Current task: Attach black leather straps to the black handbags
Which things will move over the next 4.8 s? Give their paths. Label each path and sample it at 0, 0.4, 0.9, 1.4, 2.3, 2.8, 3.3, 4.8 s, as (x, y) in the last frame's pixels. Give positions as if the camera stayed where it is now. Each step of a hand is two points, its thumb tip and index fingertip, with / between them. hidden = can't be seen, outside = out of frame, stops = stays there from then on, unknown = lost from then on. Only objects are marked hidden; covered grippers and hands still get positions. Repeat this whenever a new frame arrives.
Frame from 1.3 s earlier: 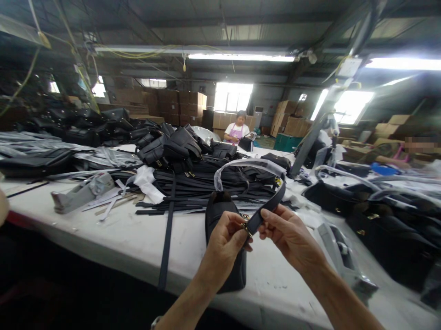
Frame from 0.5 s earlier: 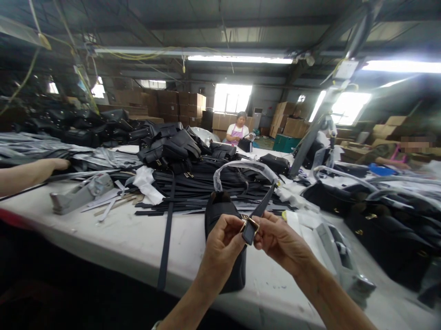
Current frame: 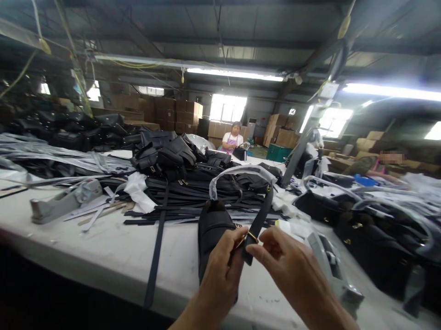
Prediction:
black leather strap with plastic wrap: (264, 207) (254, 222) (251, 230) (231, 229) (239, 240) (234, 243) (245, 248) (254, 246)
left hand: (245, 250)/(251, 231) (255, 253)/(259, 235) (251, 227)/(249, 212) (234, 230)/(230, 207) (239, 227)/(233, 211) (237, 232)/(229, 210) (238, 238)/(232, 226) (243, 237)/(242, 239)
right hand: (250, 244)/(261, 247) (256, 253)/(248, 246) unknown

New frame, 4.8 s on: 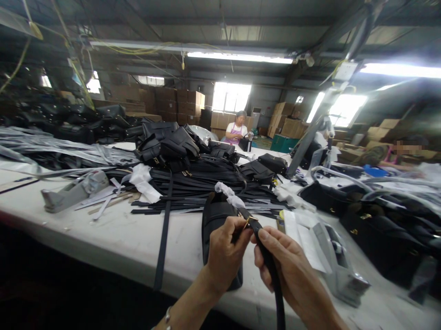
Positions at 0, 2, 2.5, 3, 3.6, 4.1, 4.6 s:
black leather handbag: (219, 234) hidden hidden (232, 265) (233, 261) (232, 252) (232, 252)
black leather strap with plastic wrap: (260, 237) hidden hidden (221, 227) (233, 225) (241, 209) (216, 224)

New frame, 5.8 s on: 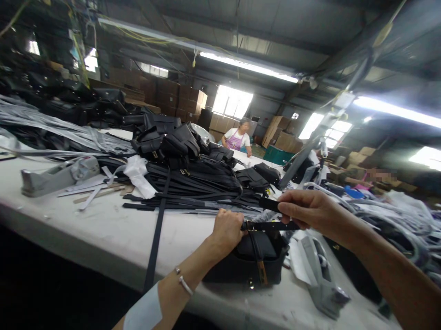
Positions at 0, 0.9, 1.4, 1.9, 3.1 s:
black leather strap with plastic wrap: (265, 225) (253, 235) (248, 230) (244, 231) (234, 234)
left hand: (248, 231)/(243, 225) (252, 243)/(249, 232) (243, 228)/(245, 234) (238, 239)/(242, 228) (235, 239)/(236, 229)
right hand: (277, 207)/(277, 212) (251, 229)/(259, 240) (244, 234)/(242, 226) (249, 226)/(248, 230) (238, 230)/(239, 236)

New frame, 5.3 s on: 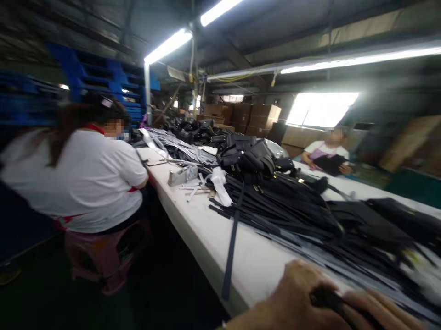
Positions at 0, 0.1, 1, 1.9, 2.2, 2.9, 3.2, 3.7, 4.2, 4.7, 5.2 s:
black leather handbag: (338, 319) (338, 319) (338, 319) (338, 319) (338, 319) (338, 319) (338, 319) (338, 319) (338, 319) (338, 319) outside
black leather strap with plastic wrap: (331, 301) (327, 296) (344, 312) (339, 307) (334, 297) (324, 298) (315, 291) (308, 288) (375, 302) (384, 303) (352, 275)
left hand: outside/(339, 294) outside/(343, 297) (355, 329)/(349, 311) (357, 328)/(347, 307) (325, 295)/(330, 297) (313, 282)/(306, 291) (269, 260)/(260, 268) (252, 260)/(249, 258) (367, 311)/(372, 323) (347, 301)/(363, 298) (318, 287)/(317, 289)

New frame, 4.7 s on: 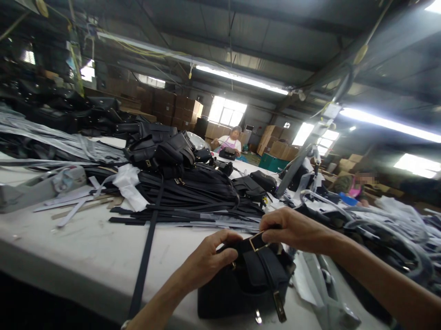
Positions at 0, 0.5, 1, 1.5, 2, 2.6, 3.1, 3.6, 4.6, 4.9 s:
black leather handbag: (245, 284) (240, 276) (235, 287) (238, 290) (238, 295) (242, 296) (240, 297) (247, 297) (239, 297) (235, 293)
black leather strap with plastic wrap: (251, 244) (239, 233) (249, 242) (244, 245) (246, 250) (240, 254) (234, 256) (250, 247) (253, 248) (247, 249)
left hand: (234, 257)/(242, 247) (221, 256)/(221, 257) (222, 266)/(221, 264) (220, 282)/(219, 278) (223, 278)/(219, 285) (216, 276)/(217, 279) (215, 273)/(218, 262) (224, 282)/(220, 280) (223, 277)/(217, 280) (218, 281)/(214, 283)
right hand: (265, 238)/(265, 243) (253, 216)/(252, 213) (225, 254)/(229, 263) (231, 249)/(232, 259) (240, 246)/(235, 251) (239, 245)/(235, 250) (238, 243)/(232, 248) (278, 215)/(266, 218) (252, 243)/(250, 239) (253, 238)/(252, 235)

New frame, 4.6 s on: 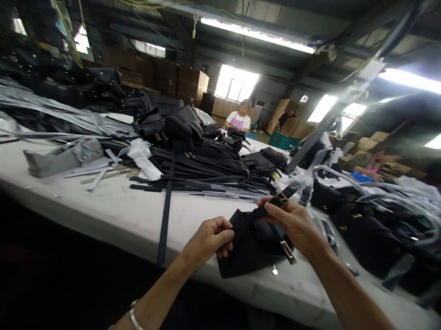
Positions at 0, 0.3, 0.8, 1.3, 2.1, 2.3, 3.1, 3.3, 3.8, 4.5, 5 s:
black leather handbag: (252, 245) (250, 242) (249, 248) (249, 245) (249, 245) (249, 246) (253, 245) (254, 246) (254, 244) (261, 246) (262, 244)
black leather strap with plastic wrap: (265, 209) (259, 210) (261, 206) (261, 206) (258, 225) (264, 226) (263, 222) (264, 224) (263, 220) (266, 223) (269, 225)
left hand: (236, 231)/(231, 233) (231, 233)/(228, 236) (263, 219)/(257, 208) (241, 212)/(248, 210) (228, 264)/(233, 261) (234, 275)/(244, 271) (236, 241)/(235, 243) (239, 239)/(236, 240) (239, 238)/(234, 234) (236, 235)/(243, 217) (241, 237)/(250, 229)
right hand: (265, 204)/(262, 201) (265, 201)/(264, 199) (267, 191)/(261, 198) (264, 191)/(260, 197) (254, 246)/(258, 249) (251, 243)/(250, 240) (243, 237)/(242, 237) (245, 237)/(245, 240) (241, 235)/(243, 236) (245, 237)/(244, 226) (250, 243)/(246, 231)

